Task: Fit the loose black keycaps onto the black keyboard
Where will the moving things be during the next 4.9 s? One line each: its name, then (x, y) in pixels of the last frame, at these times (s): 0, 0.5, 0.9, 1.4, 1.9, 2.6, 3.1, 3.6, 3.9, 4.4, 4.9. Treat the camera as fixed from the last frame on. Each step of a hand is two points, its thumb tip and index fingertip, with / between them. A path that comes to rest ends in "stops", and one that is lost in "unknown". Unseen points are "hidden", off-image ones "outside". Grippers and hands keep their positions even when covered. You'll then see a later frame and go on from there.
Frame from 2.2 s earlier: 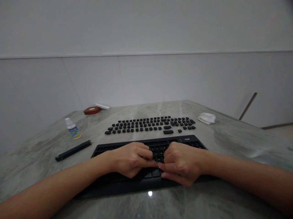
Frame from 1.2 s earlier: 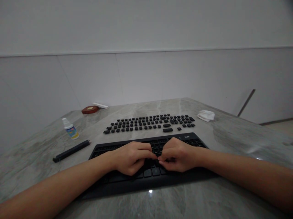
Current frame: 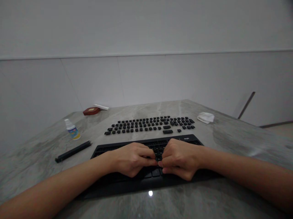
left hand: (146, 162)/(158, 168) (143, 161)/(157, 167) (142, 159)/(154, 165) (143, 159)/(157, 167) (144, 160)/(158, 167) (147, 164)/(165, 170) (148, 164)/(167, 172) (149, 152)/(163, 155) (150, 143)/(158, 145) (164, 155)/(164, 144) (160, 149)/(153, 151)
right hand: (163, 170)/(172, 173) (162, 171)/(168, 173) (167, 163)/(158, 168) (163, 160)/(161, 162) (164, 138)/(163, 142) (168, 142)/(163, 144) (169, 138)/(163, 142) (172, 127)/(170, 129) (172, 129)/(166, 129) (169, 157)/(171, 162) (171, 152)/(170, 157)

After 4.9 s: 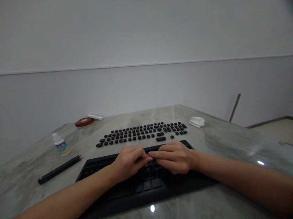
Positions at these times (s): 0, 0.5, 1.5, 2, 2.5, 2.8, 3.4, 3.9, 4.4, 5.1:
long black keycap: (161, 139) (161, 139) (162, 153) (158, 173) (158, 171) (158, 172) (159, 171) (159, 172) stops
left hand: (151, 159)/(144, 162) (149, 154)/(145, 159) (147, 155)/(147, 159) (147, 173)/(157, 178) (146, 173)/(157, 180) (145, 174)/(157, 180) (144, 172)/(159, 178) (143, 173)/(159, 179) (142, 173)/(158, 180) (145, 178)/(159, 183)
right hand: (162, 162)/(162, 167) (161, 138)/(160, 141) (162, 157)/(160, 157) (162, 178)/(161, 177) (168, 174)/(163, 178) (169, 174)/(166, 180) (167, 174)/(163, 177) (168, 174)/(164, 176) (169, 174)/(167, 178) (172, 177)/(171, 182)

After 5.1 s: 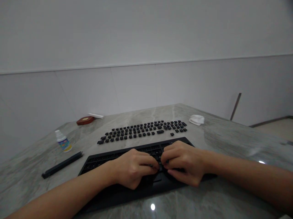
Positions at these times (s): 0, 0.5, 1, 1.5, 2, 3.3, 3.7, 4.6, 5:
left hand: (145, 173)/(158, 177) (144, 169)/(158, 176) (145, 170)/(157, 178) (148, 170)/(156, 179) (149, 173)/(151, 180) (143, 171)/(156, 179) (144, 168)/(158, 174) (143, 163)/(149, 172) (143, 167)/(147, 175)
right hand: (172, 171)/(170, 176) (170, 171)/(176, 176) (170, 171)/(180, 175) (171, 174)/(180, 177) (171, 173)/(181, 177) (168, 169)/(180, 175) (167, 167)/(179, 174) (173, 168)/(187, 170) (174, 169)/(187, 173)

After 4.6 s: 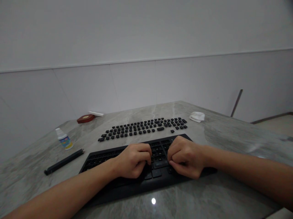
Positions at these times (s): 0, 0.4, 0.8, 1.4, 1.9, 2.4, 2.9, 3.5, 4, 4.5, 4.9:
left hand: (143, 160)/(149, 168) (144, 163)/(147, 171) (145, 162)/(156, 168) (146, 162)/(157, 170) (148, 162)/(155, 172) (147, 163)/(159, 166) (146, 162)/(160, 163) (153, 172)/(155, 169) (162, 201)/(157, 167) (143, 199)/(144, 172) (156, 164)/(145, 168)
right hand: (173, 164)/(187, 166) (174, 165)/(188, 168) (173, 166)/(184, 170) (175, 166)/(185, 170) (178, 164)/(187, 169) (176, 165)/(186, 169) (177, 165)/(183, 169) (177, 131)/(188, 135) (178, 133)/(184, 139) (172, 137)/(176, 142) (174, 127)/(172, 128)

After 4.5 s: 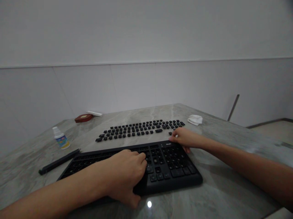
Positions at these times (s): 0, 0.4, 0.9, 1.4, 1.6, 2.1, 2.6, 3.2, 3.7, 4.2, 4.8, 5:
small black keycap: (170, 133) (170, 133) (168, 134) (153, 164) (153, 165) (156, 168) (157, 169) stops
left hand: (139, 202)/(141, 174) (154, 166)/(142, 170) (151, 162)/(141, 170) (151, 163)/(141, 171) (151, 163)/(141, 170) (145, 168)/(156, 172) (145, 170)/(156, 173) (145, 167)/(157, 173) (144, 169)/(157, 174) stops
right hand: (170, 139)/(174, 145) (173, 130)/(170, 131) (168, 136)/(167, 138) (161, 171)/(158, 175) (161, 169)/(159, 173) (164, 171)/(159, 175) (164, 176)/(166, 181) (168, 174)/(174, 179) (169, 173)/(181, 175) (169, 174)/(181, 175) (169, 175)/(178, 178) (170, 177)/(180, 179)

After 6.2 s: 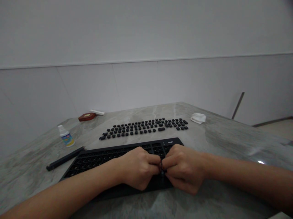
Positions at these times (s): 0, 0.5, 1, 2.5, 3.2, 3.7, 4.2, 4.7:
left hand: (150, 171)/(153, 176) (147, 169)/(154, 176) (149, 165)/(158, 175) (149, 161)/(160, 172) (146, 160)/(156, 168) (146, 161)/(156, 169) (148, 160)/(159, 170) (148, 161)/(159, 170)
right hand: (172, 177)/(181, 181) (172, 180)/(179, 182) (176, 178)/(181, 179) (164, 169)/(161, 169) (163, 165)/(163, 167) (164, 169)/(163, 170) stops

